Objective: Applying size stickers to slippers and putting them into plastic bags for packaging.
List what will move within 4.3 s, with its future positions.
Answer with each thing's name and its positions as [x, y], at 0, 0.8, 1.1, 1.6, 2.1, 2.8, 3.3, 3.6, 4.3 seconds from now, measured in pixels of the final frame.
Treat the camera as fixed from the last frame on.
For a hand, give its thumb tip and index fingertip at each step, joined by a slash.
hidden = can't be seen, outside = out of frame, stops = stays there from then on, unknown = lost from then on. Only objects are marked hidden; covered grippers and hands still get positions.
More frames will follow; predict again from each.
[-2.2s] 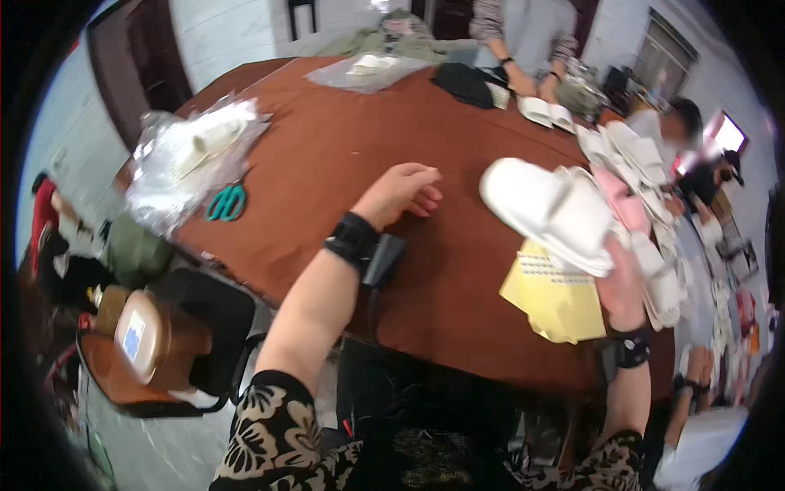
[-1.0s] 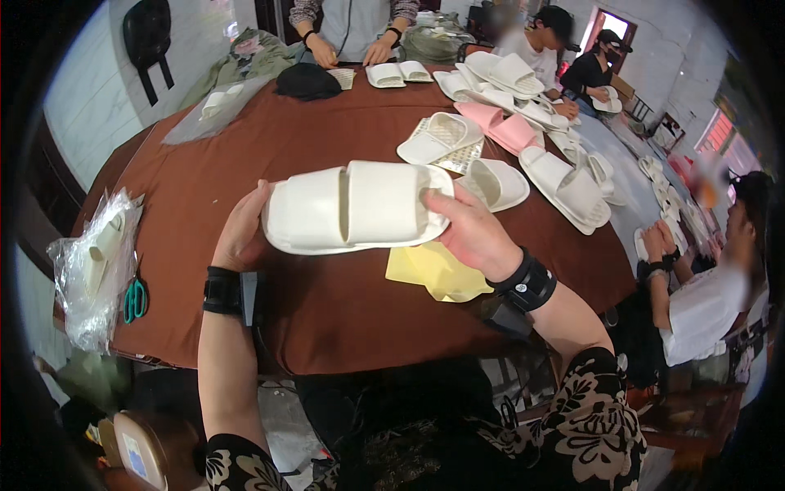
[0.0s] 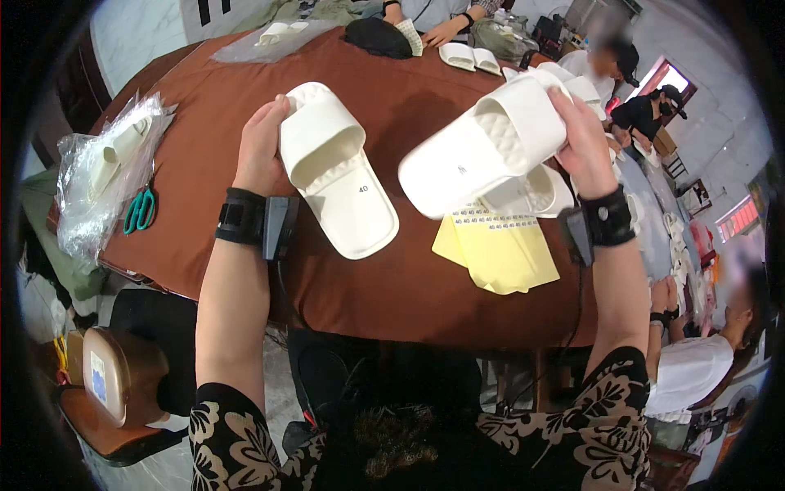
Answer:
white slipper (size 40): [336, 172] [349, 203] [353, 211] stops
white slipper (size 45): [485, 145] [402, 181] stops
size 45 sticker: [461, 171] [415, 202] stops
size 40 sticker: [363, 189] [368, 217] stops
left hand: [288, 96]/[302, 100] [318, 126]/[317, 113] [368, 165]/[385, 148] [374, 195]/[387, 175] [372, 195]/[383, 176] [371, 193]/[380, 177] [371, 189]/[376, 175] unknown
right hand: [552, 91]/[535, 88] [414, 164]/[409, 151] [405, 225]/[400, 184] [404, 236]/[397, 199] [403, 236]/[390, 201] [413, 229]/[396, 198] [423, 217]/[406, 195] stops

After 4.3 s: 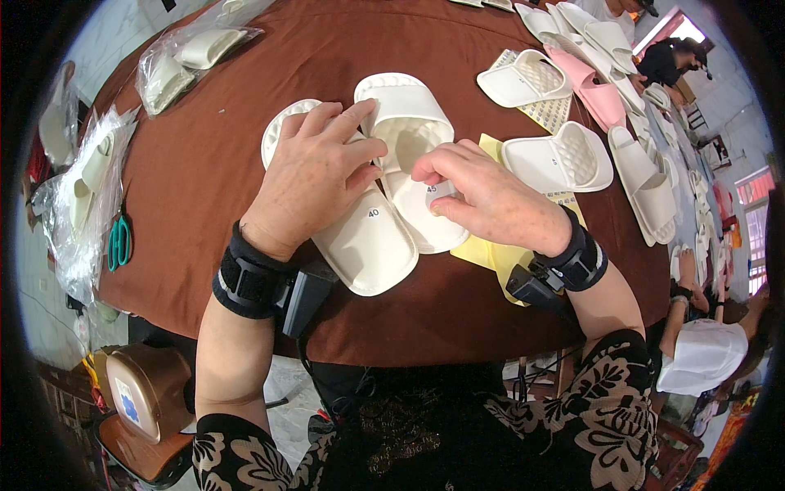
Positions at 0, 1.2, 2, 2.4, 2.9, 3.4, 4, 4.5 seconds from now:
right hand: [442, 202]/[426, 177] [441, 199]/[428, 176] [442, 197]/[430, 176] [441, 200]/[428, 178] [439, 186]/[425, 170] [434, 179]/[424, 170] [435, 180]/[425, 174] [456, 184]/[447, 172]

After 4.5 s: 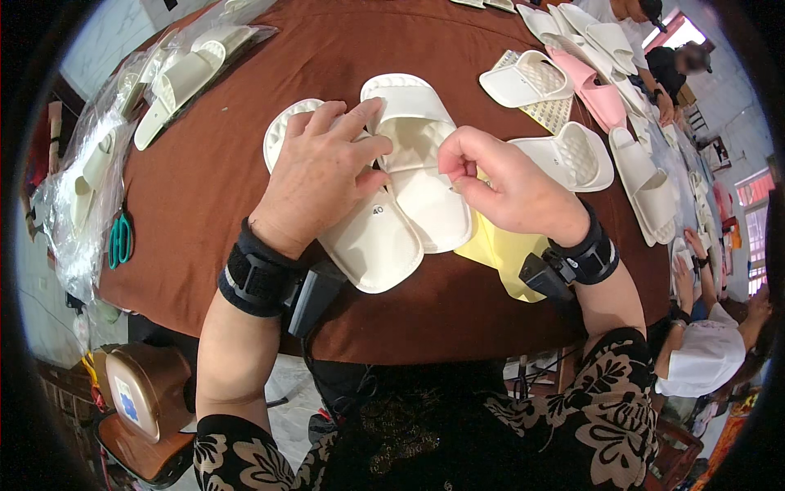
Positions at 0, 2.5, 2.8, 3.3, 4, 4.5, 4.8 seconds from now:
right hand: [461, 180]/[453, 169] [467, 168]/[449, 166] [464, 170]/[442, 164] [417, 213]/[387, 200] [406, 203]/[388, 194] [393, 199]/[389, 188] [391, 196]/[385, 186]

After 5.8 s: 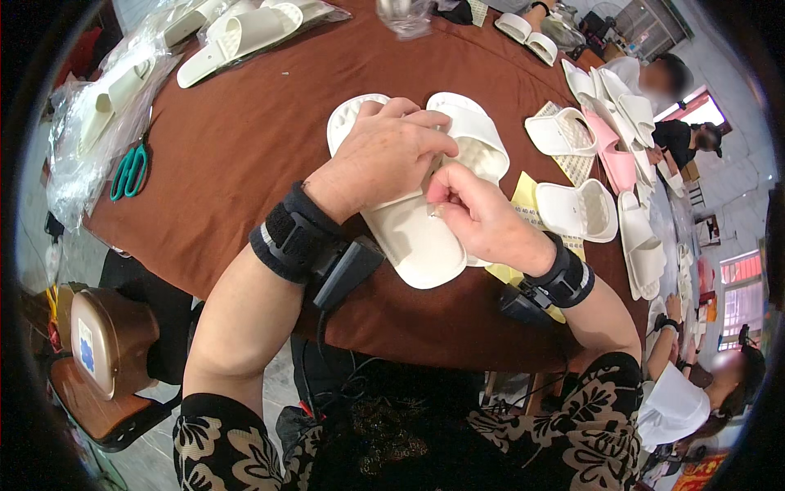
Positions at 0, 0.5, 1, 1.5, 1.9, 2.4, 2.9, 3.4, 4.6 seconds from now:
size 40 sticker: [434, 210] [432, 211] [422, 230] [407, 229] stops
left hand: [425, 155]/[446, 151] [425, 153]/[447, 150] [433, 154]/[446, 148] [440, 115]/[443, 119] [443, 121]/[445, 120] [440, 121]/[442, 118] [440, 122]/[444, 120] [436, 121]/[442, 121] [395, 99]/[401, 108]
right hand: [445, 207]/[439, 197] [438, 211]/[436, 198] [434, 227]/[425, 211] [418, 218]/[413, 209] [421, 223]/[406, 211] [444, 219]/[421, 218] [454, 216]/[431, 219] [517, 207]/[499, 210] [508, 205]/[497, 198]

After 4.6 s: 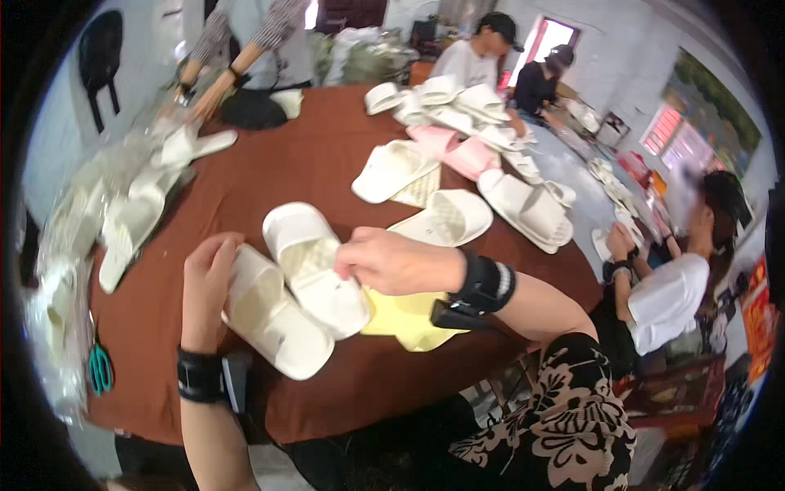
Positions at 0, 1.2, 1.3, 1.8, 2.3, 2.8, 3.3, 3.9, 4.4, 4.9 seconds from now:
white slipper (size 40): [272, 313] [259, 251] [264, 248] [249, 260] [248, 254] [251, 257] [258, 247] [476, 96] [486, 136] [486, 136]
white slipper (size 45): [316, 270] [356, 145] [345, 167] [293, 228] [271, 245] [277, 251] [306, 240] [498, 111] [499, 154] [499, 154]
size 45 sticker: hidden [341, 168] [331, 189] hidden hidden hidden hidden hidden hidden hidden
size 40 sticker: [281, 339] [281, 259] [283, 257] hidden hidden hidden hidden hidden hidden hidden
white slipper: hidden hidden hidden hidden hidden hidden hidden hidden [135, 175] [153, 171]
left hand: [228, 243]/[240, 244] [207, 237]/[203, 227] [211, 236]/[207, 227] [216, 247]/[204, 234] [215, 241]/[202, 230] [206, 241]/[201, 233] [188, 234]/[194, 229] [204, 235]/[210, 230] [204, 236]/[208, 233] [161, 218]/[154, 215]
right hand: [357, 271]/[345, 272] [371, 125]/[394, 88] [357, 146]/[379, 106] [312, 209]/[329, 182] [287, 245]/[293, 210] [294, 250]/[291, 220] [332, 234]/[320, 216] [519, 117]/[513, 115] [465, 158]/[456, 146] [429, 196]/[414, 185]

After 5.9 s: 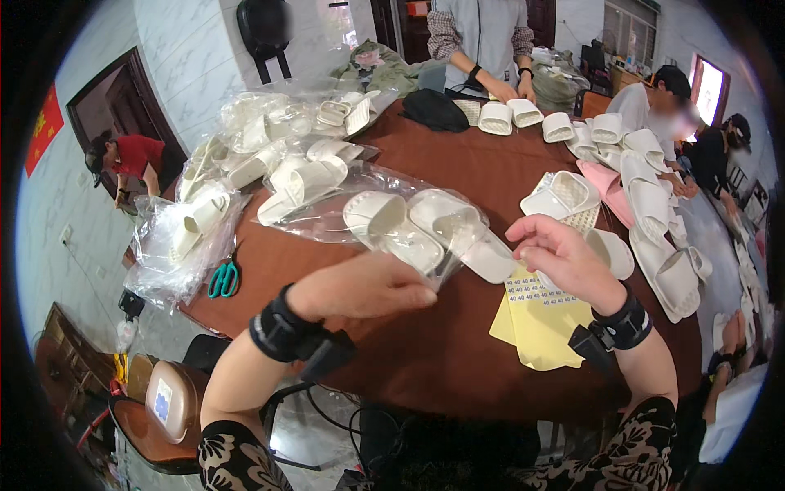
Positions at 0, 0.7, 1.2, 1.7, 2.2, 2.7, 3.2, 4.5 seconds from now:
clear plastic bag: [386, 223] [418, 236] [430, 159] [313, 93] [295, 215] [284, 245] [273, 246] [284, 229]
white slipper: [392, 232] [399, 241] [409, 214] [385, 234] [385, 234] [385, 234] [385, 234] [397, 243]
left hand: [420, 282]/[411, 289] [326, 205]/[318, 213] [369, 40]/[374, 47] [183, 61]/[191, 57] [216, 246]/[217, 247] [216, 267]/[221, 271] [206, 271]/[195, 265] [362, 235]/[352, 211]
right hand: [524, 254]/[512, 238] [550, 281]/[539, 268] [556, 297]/[544, 284] [552, 290]/[537, 270] [345, 254]/[317, 221] [329, 276]/[303, 252] [317, 271]/[301, 257] [470, 221]/[467, 209]

